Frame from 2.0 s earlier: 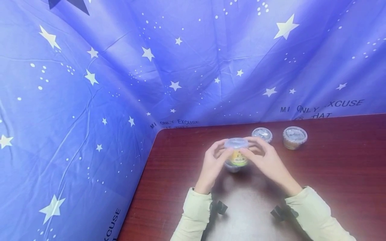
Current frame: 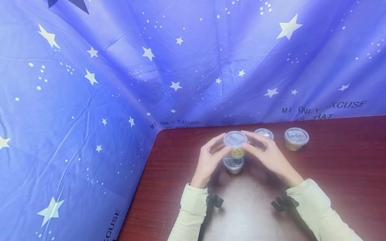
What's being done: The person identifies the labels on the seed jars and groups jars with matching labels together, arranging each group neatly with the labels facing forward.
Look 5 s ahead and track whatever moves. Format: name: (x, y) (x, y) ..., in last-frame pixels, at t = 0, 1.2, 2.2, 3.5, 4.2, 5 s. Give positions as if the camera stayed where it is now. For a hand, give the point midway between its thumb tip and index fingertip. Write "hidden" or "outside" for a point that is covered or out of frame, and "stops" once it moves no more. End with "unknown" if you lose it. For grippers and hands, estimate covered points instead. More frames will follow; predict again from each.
left hand: (231, 141) (228, 137) (228, 139) (223, 136) (238, 138) (257, 138)
right hand: (247, 139) (241, 135) (240, 139) (245, 138) (258, 140) (273, 139)

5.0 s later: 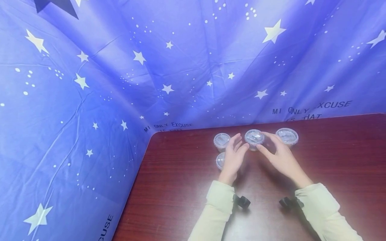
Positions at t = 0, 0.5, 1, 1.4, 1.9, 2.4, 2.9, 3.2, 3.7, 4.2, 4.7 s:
clear seed jar with purple label: (255, 139) (255, 139) (254, 139) (254, 138) (254, 138) (255, 135) (255, 135) (254, 137) (248, 140) (246, 145) (244, 149)
left hand: (248, 139) (251, 138) (251, 138) (253, 137) (253, 137) (254, 134) (253, 133) (251, 135) (247, 138) (243, 140) (241, 143)
right hand: (263, 139) (268, 138) (267, 137) (266, 137) (265, 137) (267, 134) (266, 135) (265, 136) (261, 140) (261, 142) (257, 144)

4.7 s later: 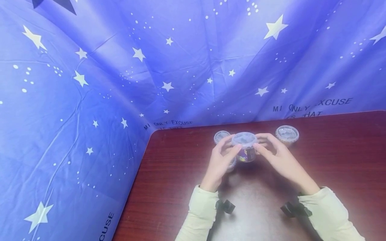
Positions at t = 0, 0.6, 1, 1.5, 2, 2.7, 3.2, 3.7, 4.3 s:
clear seed jar with purple label: (245, 147) (246, 151) (245, 151) (243, 150) (241, 150) (241, 152) stops
right hand: (258, 142) (255, 142) (252, 142) (250, 143) (251, 142) (249, 144) stops

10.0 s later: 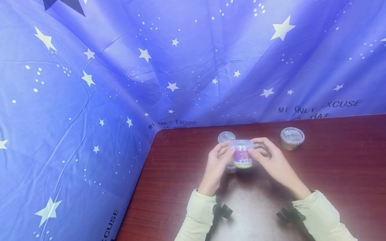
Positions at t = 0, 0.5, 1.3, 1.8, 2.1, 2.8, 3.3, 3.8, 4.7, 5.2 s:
clear seed jar with purple label: (242, 154) (245, 155) (250, 155) (255, 155) (258, 156) (258, 159) stops
left hand: (236, 145) (239, 147) (246, 149) (252, 152) (256, 153) (257, 157) (259, 159) (260, 158) (267, 146) (278, 142)
right hand: (253, 146) (253, 147) (259, 149) (263, 151) (266, 153) (266, 158) (266, 160) (267, 159) (281, 151) (293, 144)

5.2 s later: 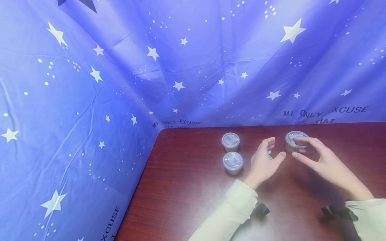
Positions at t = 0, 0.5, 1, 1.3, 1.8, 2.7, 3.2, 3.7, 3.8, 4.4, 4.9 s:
clear seed jar with yellow label: (297, 142) (297, 142) (297, 141) (297, 141) (298, 141) (304, 140) (305, 139) (301, 141) (299, 141) (282, 148) (271, 154)
left hand: (284, 145) (292, 140) (297, 138) (297, 139) (298, 141) (304, 139) (304, 139) (299, 140) (297, 140) (279, 144) (268, 149)
right hand: (299, 147) (311, 141) (312, 140) (312, 140) (311, 141) (318, 140) (317, 140) (314, 142) (313, 142) (298, 145) (287, 149)

